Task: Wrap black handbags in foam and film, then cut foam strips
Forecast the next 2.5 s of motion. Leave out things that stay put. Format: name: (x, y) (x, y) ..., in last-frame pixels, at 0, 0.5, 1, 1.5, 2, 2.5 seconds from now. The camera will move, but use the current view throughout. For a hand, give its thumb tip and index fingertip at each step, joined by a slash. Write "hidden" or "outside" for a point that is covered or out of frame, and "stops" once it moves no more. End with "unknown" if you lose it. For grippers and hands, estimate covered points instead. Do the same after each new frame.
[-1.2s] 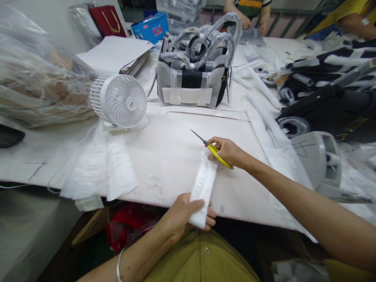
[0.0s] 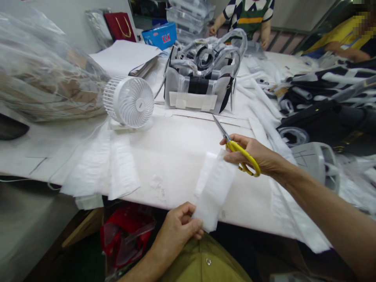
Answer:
yellow-handled scissors: (236, 147) (247, 150) (224, 154) (217, 152) (214, 152) (213, 154)
folded stack of white foam strips: (214, 190) (226, 199) (209, 190) (201, 191) (202, 185) (206, 189)
left hand: (206, 221)/(200, 221) (215, 256)/(224, 233) (204, 208)/(205, 223) (199, 211)/(195, 221) (198, 200)/(190, 207) (202, 200)/(199, 203)
right hand: (224, 157)/(222, 145) (232, 163)/(225, 146) (218, 162)/(216, 152) (212, 159)/(209, 149) stops

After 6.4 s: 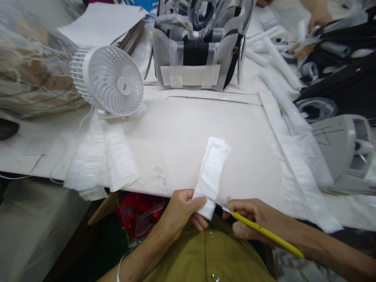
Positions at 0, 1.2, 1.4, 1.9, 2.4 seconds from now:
yellow-handled scissors: (246, 221) (240, 212) (241, 217) (265, 168) (264, 185)
folded stack of white foam strips: (211, 175) (211, 174) (212, 166) (212, 166) (211, 171)
small white foam piece: hidden hidden (206, 213) (168, 218) (168, 208)
left hand: (210, 197)/(206, 204) (211, 196)/(207, 204) (211, 208)/(207, 214) (172, 214)/(172, 210) (170, 206)/(170, 200)
right hand: (233, 232)/(227, 224) (224, 222)/(221, 218) (229, 233)/(223, 222) (260, 166)/(264, 161) (213, 171)/(202, 168)

